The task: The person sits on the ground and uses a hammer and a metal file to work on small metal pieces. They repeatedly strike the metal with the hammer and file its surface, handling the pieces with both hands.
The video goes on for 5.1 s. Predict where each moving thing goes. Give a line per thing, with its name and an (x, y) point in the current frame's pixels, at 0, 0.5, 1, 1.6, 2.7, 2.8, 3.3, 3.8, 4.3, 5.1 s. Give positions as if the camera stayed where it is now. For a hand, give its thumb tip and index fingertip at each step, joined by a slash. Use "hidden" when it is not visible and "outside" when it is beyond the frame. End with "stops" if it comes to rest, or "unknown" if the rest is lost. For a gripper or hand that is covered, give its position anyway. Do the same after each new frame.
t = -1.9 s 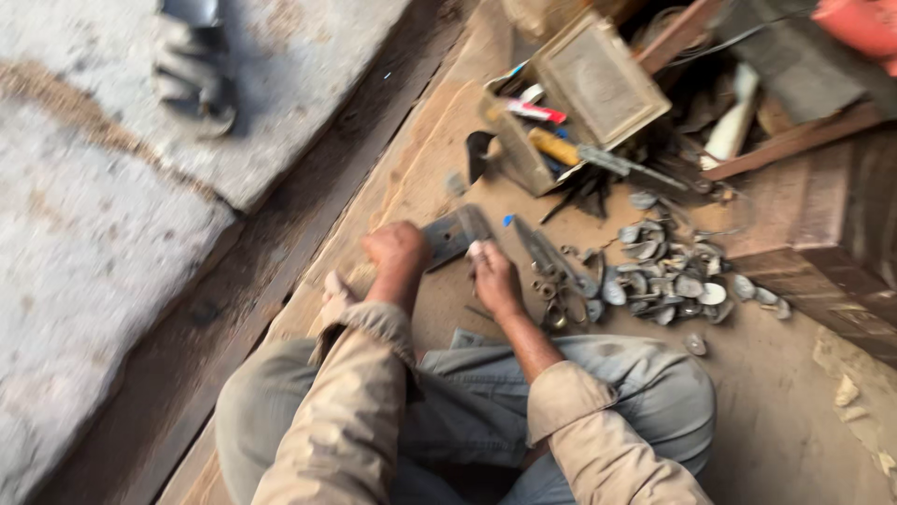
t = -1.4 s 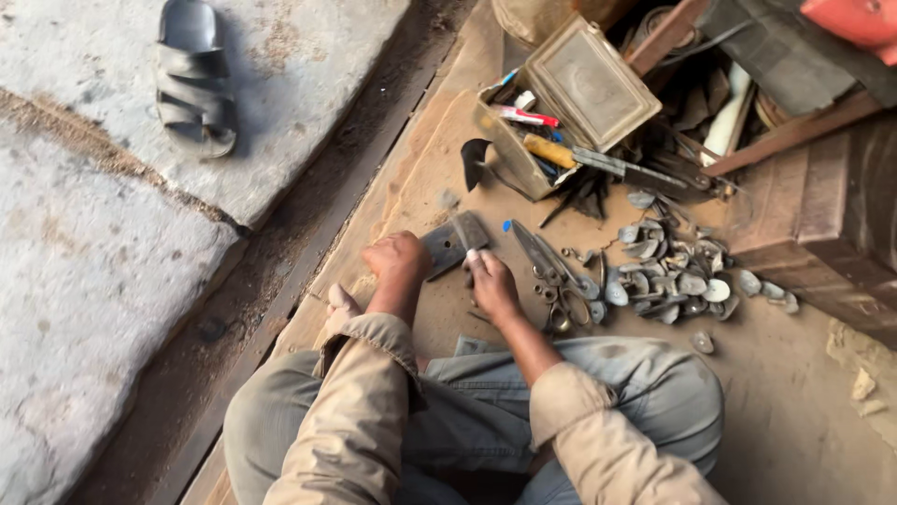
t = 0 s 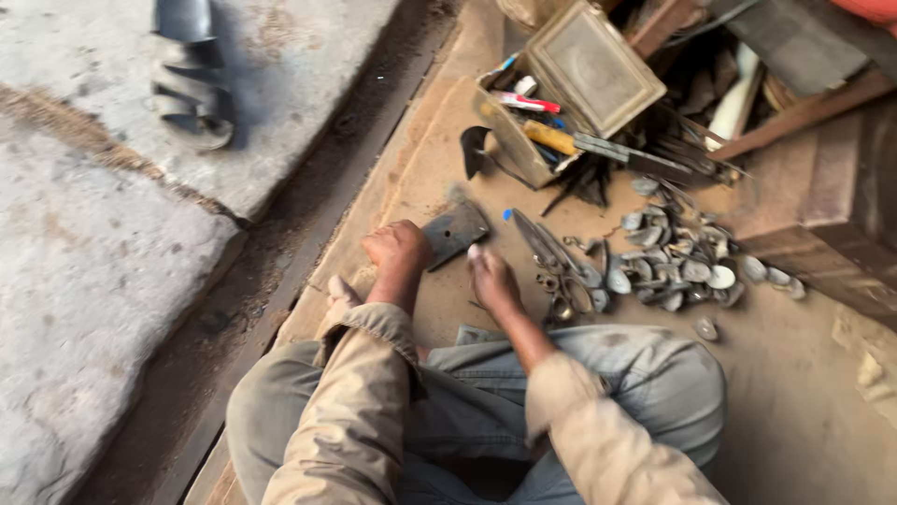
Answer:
metal rod with disc head: hidden (464, 218) (463, 224) (451, 217) (457, 219) (456, 221) (459, 219) (460, 222) (477, 212) (496, 196)
open-ended wrench: hidden hidden hidden (552, 295) (552, 295) (552, 295) (549, 303) (528, 247) (539, 202) (521, 199)
flat metal file: (474, 244) (475, 274) (474, 276) hidden hidden hidden hidden hidden hidden hidden
large brass-handled scissors: (554, 264) (554, 264) (554, 264) (554, 264) (580, 241) (576, 240) (591, 250) stops
left hand: (419, 244)/(403, 235) (468, 222)/(460, 229) (471, 224)/(461, 229) (453, 219)/(446, 221) (460, 218)/(453, 224) (461, 218)/(453, 224) (462, 220)/(455, 225) (464, 221)/(459, 225) (484, 215)/(480, 218) (500, 196)/(508, 195)
right hand: (472, 252)/(469, 268) (479, 246)/(466, 264) (476, 248)/(462, 268) (568, 245)/(572, 241) (578, 251)/(590, 245) (574, 255)/(588, 251) (559, 273)/(564, 276) (549, 237)/(549, 240) (582, 197)/(576, 204) (553, 209)/(544, 219)

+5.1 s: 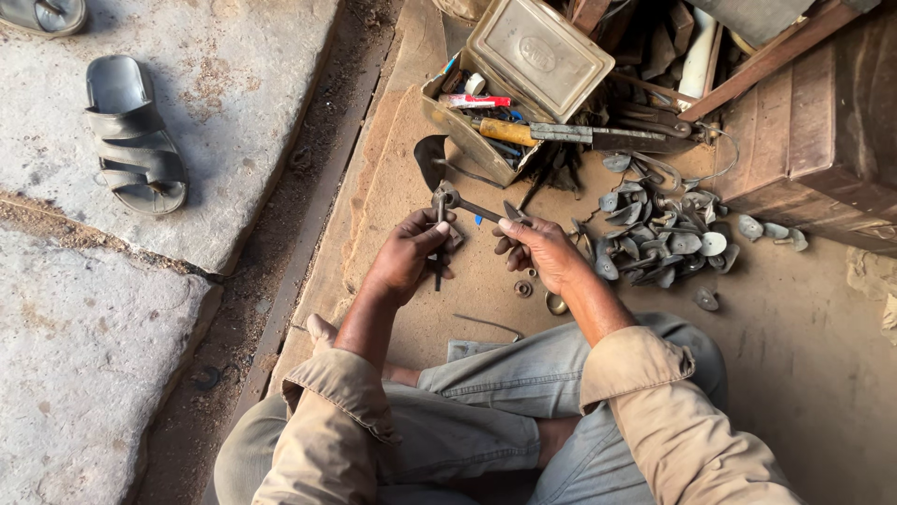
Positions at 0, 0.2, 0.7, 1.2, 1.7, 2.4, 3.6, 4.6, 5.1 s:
metal rod with disc head: (440, 224) (442, 216) (441, 220) (442, 217) (435, 209) (435, 209) (442, 210) (475, 226) (492, 245)
open-ended wrench: (482, 212) (485, 207) (484, 212) (492, 205) (492, 195) (496, 177) (485, 191) (510, 190) (522, 207)
left hand: (444, 224)/(454, 221) (439, 221)/(457, 221) (442, 223)/(458, 233) (441, 220)/(458, 231) (432, 215)/(445, 231) (437, 211)/(439, 228) (441, 218)/(445, 231) (476, 223)/(466, 242) (486, 245)/(470, 256)
right hand: (507, 224)/(502, 234) (512, 219)/(508, 229) (508, 224)/(506, 235) (527, 208)/(520, 220) (514, 223)/(501, 219) (524, 152)/(512, 157) (515, 170)/(507, 176) (533, 149)/(509, 169) (549, 153)/(521, 187)

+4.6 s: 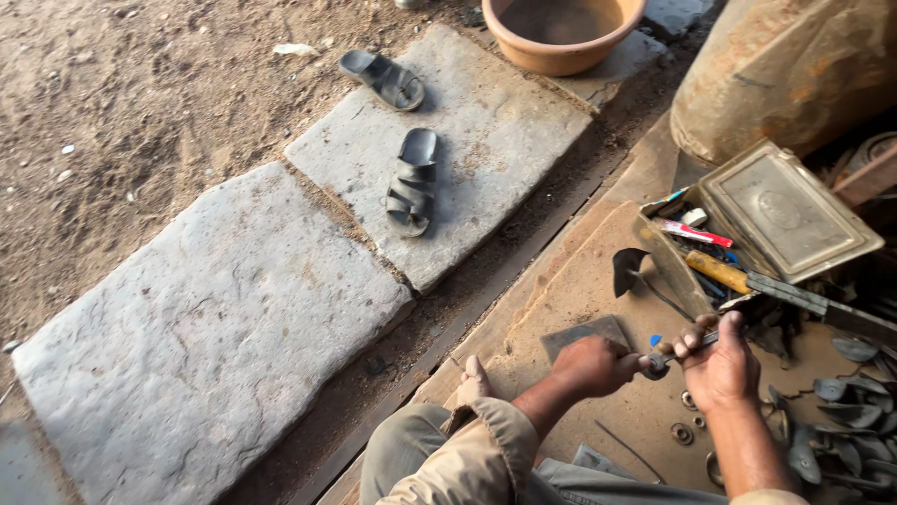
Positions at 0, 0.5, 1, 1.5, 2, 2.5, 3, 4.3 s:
metal rod with disc head: (645, 365) (659, 392) (624, 364) (573, 343) (580, 342) (580, 341) (577, 341) (585, 339)
open-ended wrench: (694, 344) (708, 366) (696, 359) (682, 286) (654, 367) (607, 355) stops
left hand: (648, 363)/(628, 375) (653, 388)/(631, 391) (622, 360)/(603, 365) (566, 337)/(560, 340) (576, 340)/(570, 345) (578, 346)/(577, 357) (580, 346)/(578, 356) (578, 360)/(575, 344)
right hand: (738, 316)/(703, 325) (758, 327)/(711, 348) (761, 330)/(709, 338) (692, 348)/(691, 336) (631, 375)/(634, 380) (613, 373)/(620, 378) (602, 375)/(607, 384) (616, 374)/(621, 373)

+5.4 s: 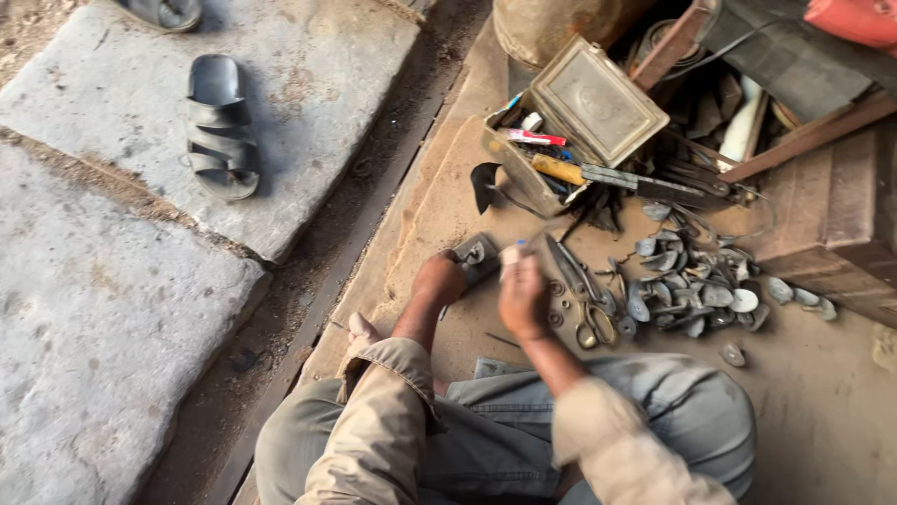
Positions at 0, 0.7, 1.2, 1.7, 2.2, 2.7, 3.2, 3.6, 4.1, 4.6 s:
open-ended wrench: (544, 238) (548, 247) (492, 273) (514, 254) (539, 231) (495, 278) (493, 272) (495, 271) (547, 260) (515, 264)
right hand: (500, 262)/(504, 265) (510, 274)/(509, 275) (491, 274)/(502, 277) (504, 272)/(515, 280) (517, 275)/(517, 276) (498, 278)/(506, 280) (496, 294)/(503, 295) (505, 289)/(509, 289) (537, 259)/(534, 257) (531, 269)/(533, 267)

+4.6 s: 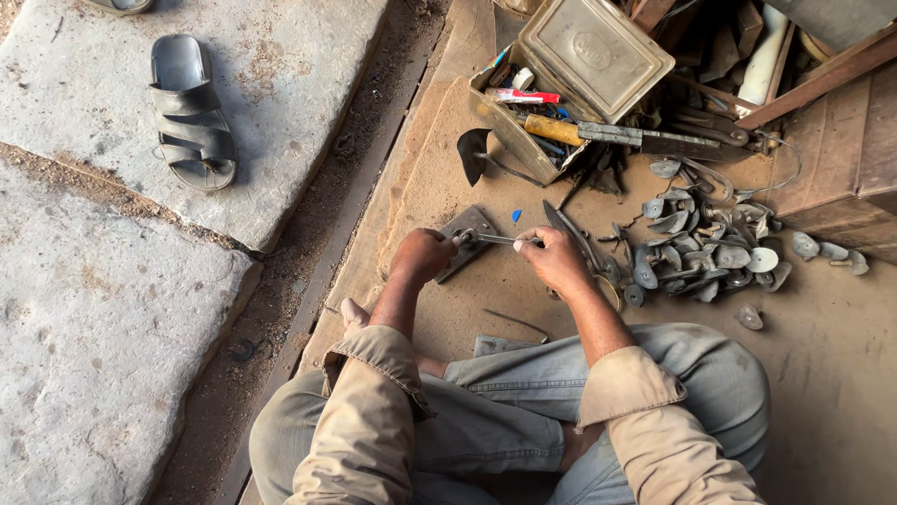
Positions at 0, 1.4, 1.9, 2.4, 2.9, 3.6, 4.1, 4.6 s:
metal rod with disc head: (461, 240) (468, 240) (491, 256) (492, 244) (467, 204) (484, 228) (459, 244) (433, 220)
open-ended wrench: (500, 240) (508, 232) (529, 234) (523, 230) (500, 215) (511, 231) (482, 248) (480, 246)
left hand: (459, 241)/(449, 255) (466, 249)/(458, 258) (487, 257)/(478, 270) (491, 243)/(468, 249) (465, 222)/(461, 223) (481, 243)/(469, 245) (463, 246)/(446, 262) (423, 199)/(405, 196)
right hand: (518, 245)/(520, 242) (523, 230)/(529, 223) (570, 185)/(549, 190) (548, 182)/(548, 192) (513, 230)/(512, 232) (528, 237)/(526, 243) (491, 244)/(503, 251) (482, 243)/(490, 267)

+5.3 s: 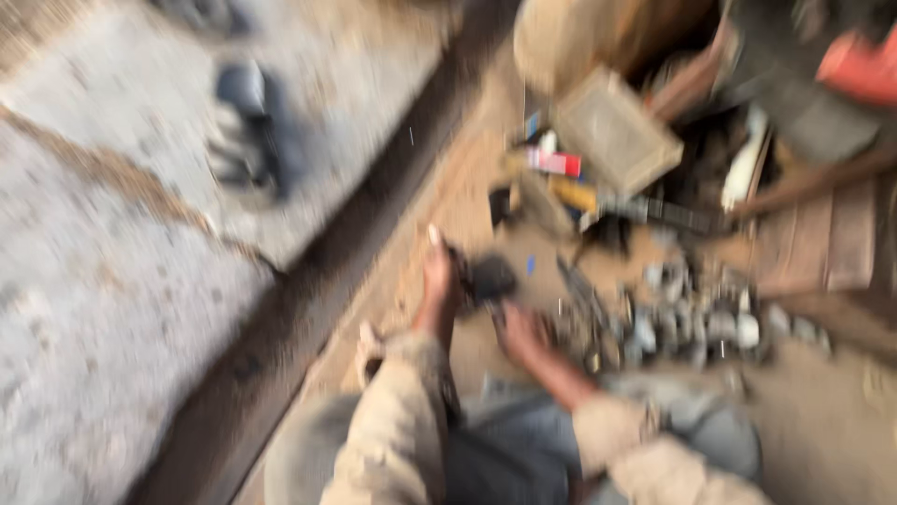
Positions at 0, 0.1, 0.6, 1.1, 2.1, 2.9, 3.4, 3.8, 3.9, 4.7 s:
metal rod with disc head: (457, 269) (457, 278) (453, 281) (449, 270) (440, 250) (493, 237) (520, 227) (521, 232) (512, 222) (528, 234)
open-ended wrench: (495, 309) (477, 311) (472, 312) (470, 316) (472, 313) (535, 261) (531, 250) stops
left hand: (431, 226)/(458, 252) (427, 229)/(453, 254) (425, 231)/(448, 255) (442, 235)/(453, 254) (449, 241)/(448, 264) (465, 213)/(468, 219) (493, 246)/(496, 238) (511, 262)/(519, 256) (505, 240)/(514, 246) (519, 243)/(533, 262)
right hand: (488, 304)/(499, 310) (482, 314)/(497, 321) (476, 315)/(493, 322) (472, 315)/(485, 330) (479, 314)/(491, 323) (535, 275)/(529, 284) (535, 258)/(522, 266) (536, 259)/(528, 260) stops

